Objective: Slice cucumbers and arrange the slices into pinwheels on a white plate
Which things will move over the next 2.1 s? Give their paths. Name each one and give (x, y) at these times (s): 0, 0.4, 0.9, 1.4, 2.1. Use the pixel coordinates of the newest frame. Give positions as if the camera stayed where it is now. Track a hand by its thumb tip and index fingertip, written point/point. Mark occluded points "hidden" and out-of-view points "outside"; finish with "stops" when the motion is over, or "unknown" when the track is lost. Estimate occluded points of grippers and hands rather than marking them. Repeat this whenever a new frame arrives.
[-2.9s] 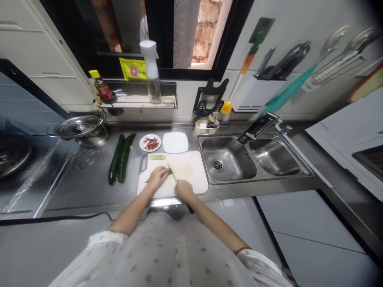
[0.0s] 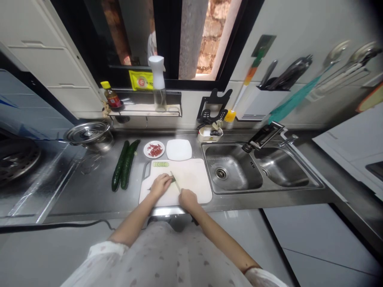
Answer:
kitchen knife with black handle: (178, 187) (180, 190) (182, 194) (187, 191) (190, 190)
right hand: (182, 194)/(181, 194) (184, 199)/(184, 198) (187, 204)/(186, 203) (195, 200)/(193, 199) (198, 194)/(194, 185)

